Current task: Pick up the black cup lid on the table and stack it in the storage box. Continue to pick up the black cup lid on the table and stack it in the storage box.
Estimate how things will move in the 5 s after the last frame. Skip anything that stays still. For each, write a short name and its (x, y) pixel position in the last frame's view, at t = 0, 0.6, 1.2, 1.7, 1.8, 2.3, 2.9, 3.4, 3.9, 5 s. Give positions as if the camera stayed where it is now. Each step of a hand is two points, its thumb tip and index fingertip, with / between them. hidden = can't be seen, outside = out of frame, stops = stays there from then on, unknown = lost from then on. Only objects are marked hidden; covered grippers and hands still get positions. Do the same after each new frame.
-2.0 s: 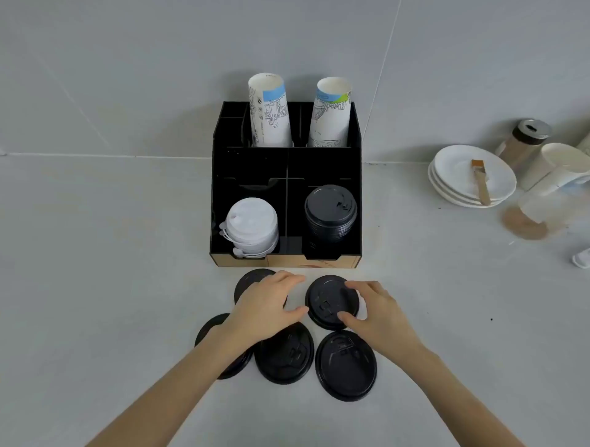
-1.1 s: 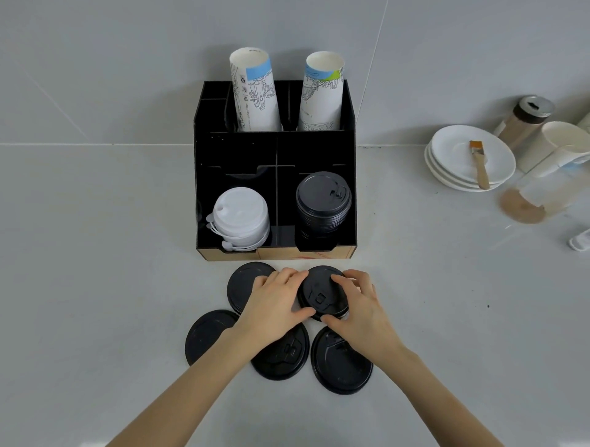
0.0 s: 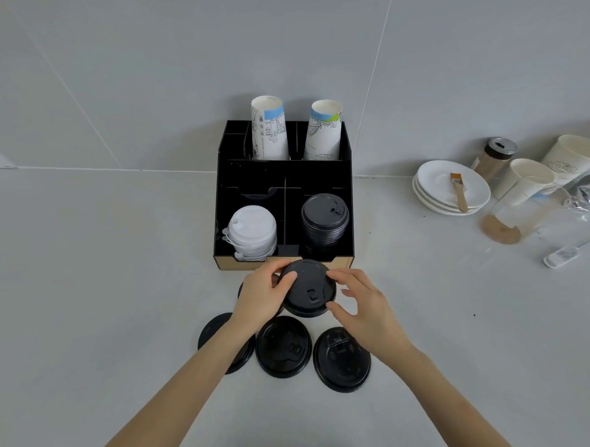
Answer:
black cup lid: (307, 288) (325, 246) (327, 206) (325, 210) stops
black cup lid: (283, 347) (283, 347) (283, 347) (283, 347) (283, 347) (283, 347) (283, 347) (284, 346) (285, 332) (322, 230)
left hand: (293, 269)/(296, 254) (309, 238)/(301, 224) (324, 218)/(311, 202) (321, 222)/(299, 207) (321, 222)/(299, 207) (309, 233)/(296, 214) (283, 326)/(274, 298) (278, 373)/(273, 317) (283, 353)/(272, 304) (321, 242)/(305, 209)
right hand: (327, 299)/(323, 269) (334, 259)/(342, 228) (344, 212)/(341, 191) (337, 222)/(338, 199) (338, 223)/(338, 199) (339, 231)/(339, 203) (298, 338)/(300, 295) (292, 362)/(295, 317) (301, 342)/(301, 305) (337, 240)/(337, 216)

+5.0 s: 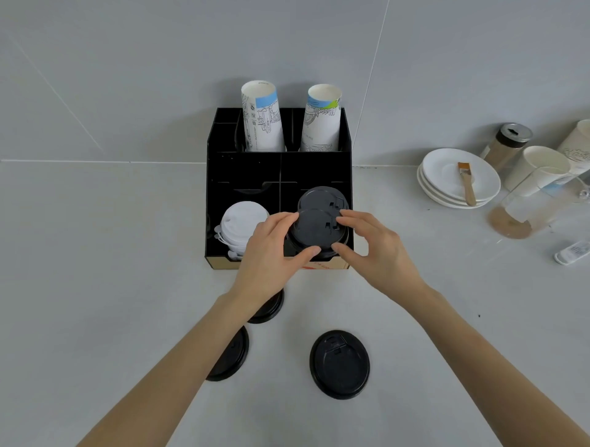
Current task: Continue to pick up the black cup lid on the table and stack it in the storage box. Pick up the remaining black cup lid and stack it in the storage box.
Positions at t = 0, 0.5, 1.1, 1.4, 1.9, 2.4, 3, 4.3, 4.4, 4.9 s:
black cup lid: (318, 231) (324, 203) (325, 207) (324, 207) (322, 206) (322, 206) (322, 206) (322, 206) (322, 206) hidden
black cup lid: (260, 299) (260, 299) (260, 299) (260, 299) (260, 299) (257, 297) (260, 297) (308, 252) (313, 239) (324, 206)
left hand: (317, 245)/(300, 209) (324, 214)/(307, 184) (322, 220)/(305, 191) (319, 220)/(305, 190) (283, 234)/(277, 209) (251, 294)/(246, 266) (253, 313)/(237, 275) (305, 265)/(288, 229) (309, 254)/(291, 218) (320, 217)/(304, 188)
right hand: (334, 242)/(335, 216) (339, 212)/(340, 190) (335, 221)/(340, 197) (336, 221)/(341, 195) (318, 231)/(319, 203) (275, 293)/(276, 266) (272, 307)/(275, 275) (321, 264)/(326, 228) (326, 252)/(332, 216) (334, 216)/(340, 186)

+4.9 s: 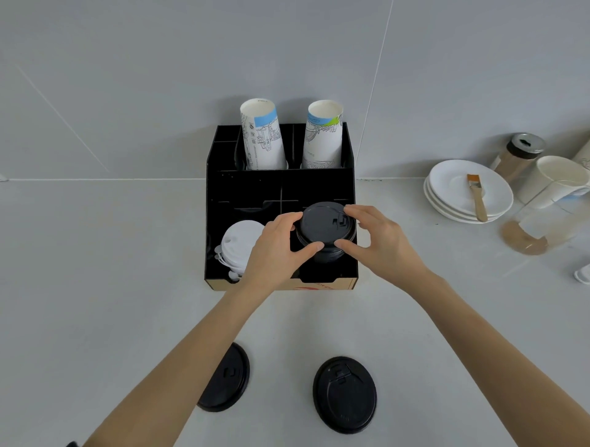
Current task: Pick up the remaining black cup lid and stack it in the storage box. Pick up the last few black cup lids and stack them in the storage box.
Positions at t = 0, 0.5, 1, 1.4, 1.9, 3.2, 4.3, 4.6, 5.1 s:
black cup lid: (345, 394) (345, 394) (345, 394) (345, 394) (345, 394) (345, 394) (312, 363) (308, 366) (303, 363)
left hand: (321, 239)/(305, 208) (319, 239)/(304, 212) (320, 241)/(306, 213) (322, 241)/(307, 213) (322, 240)/(307, 213) (331, 383)/(323, 338) (310, 383)/(297, 330) (311, 389)/(298, 333) (303, 384)/(293, 331)
right hand: (336, 239)/(342, 206) (334, 239)/(340, 207) (335, 241)/(344, 212) (338, 241)/(346, 214) (339, 239)/(346, 212) (358, 384)/(353, 330) (322, 389)/(330, 338) (321, 385)/(325, 339) (316, 385)/(321, 338)

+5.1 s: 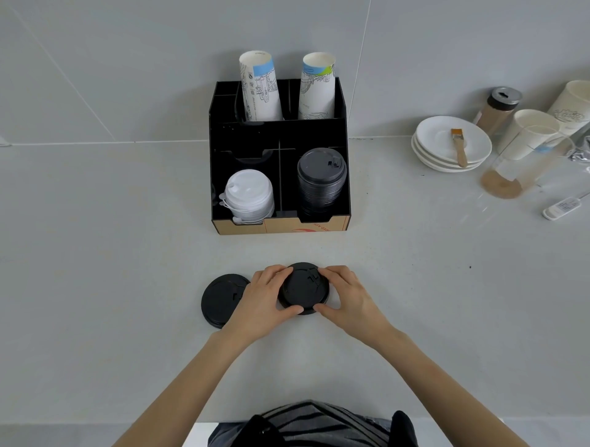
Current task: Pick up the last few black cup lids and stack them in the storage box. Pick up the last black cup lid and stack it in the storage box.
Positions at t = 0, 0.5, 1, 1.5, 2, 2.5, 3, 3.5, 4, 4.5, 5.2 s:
black cup lid: (303, 288) (311, 253) (321, 192) (322, 160) (322, 167) stops
black cup lid: (228, 300) (228, 300) (228, 300) (228, 300) (228, 300) (228, 300) (228, 300) (228, 300) (227, 301) (234, 290) (283, 220)
left hand: (303, 301)/(293, 261) (305, 264)/(300, 226) (310, 200)/(304, 168) (318, 172)/(309, 141) (318, 176)/(309, 148) (312, 174)/(303, 143) (260, 204)/(252, 177) (218, 276)/(208, 249) (217, 312)/(210, 278) (228, 307)/(219, 268) (279, 233)/(267, 195)
right hand: (315, 302)/(318, 266) (324, 266)/(326, 233) (336, 200)/(339, 172) (335, 172)/(339, 147) (332, 178)/(338, 156) (333, 175)/(339, 148) (296, 211)/(293, 181) (246, 275)/(244, 243) (235, 312)/(234, 271) (244, 297)/(242, 262) (297, 230)/(298, 197)

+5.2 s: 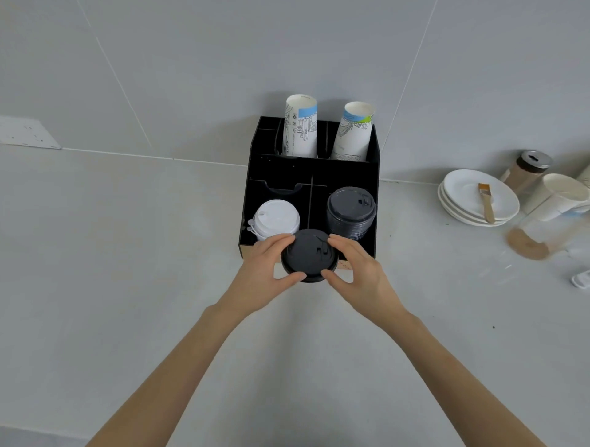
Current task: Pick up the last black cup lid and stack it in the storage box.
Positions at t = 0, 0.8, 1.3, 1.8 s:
black cup lid: (310, 255) (351, 203) (351, 207) (351, 208)
left hand: (305, 269)/(298, 229) (350, 212)/(340, 180) (348, 215)/(339, 186) (348, 219)/(339, 188)
right hand: (323, 268)/(328, 235) (365, 213)/(373, 185) (360, 216)/(368, 190) (360, 220)/(368, 194)

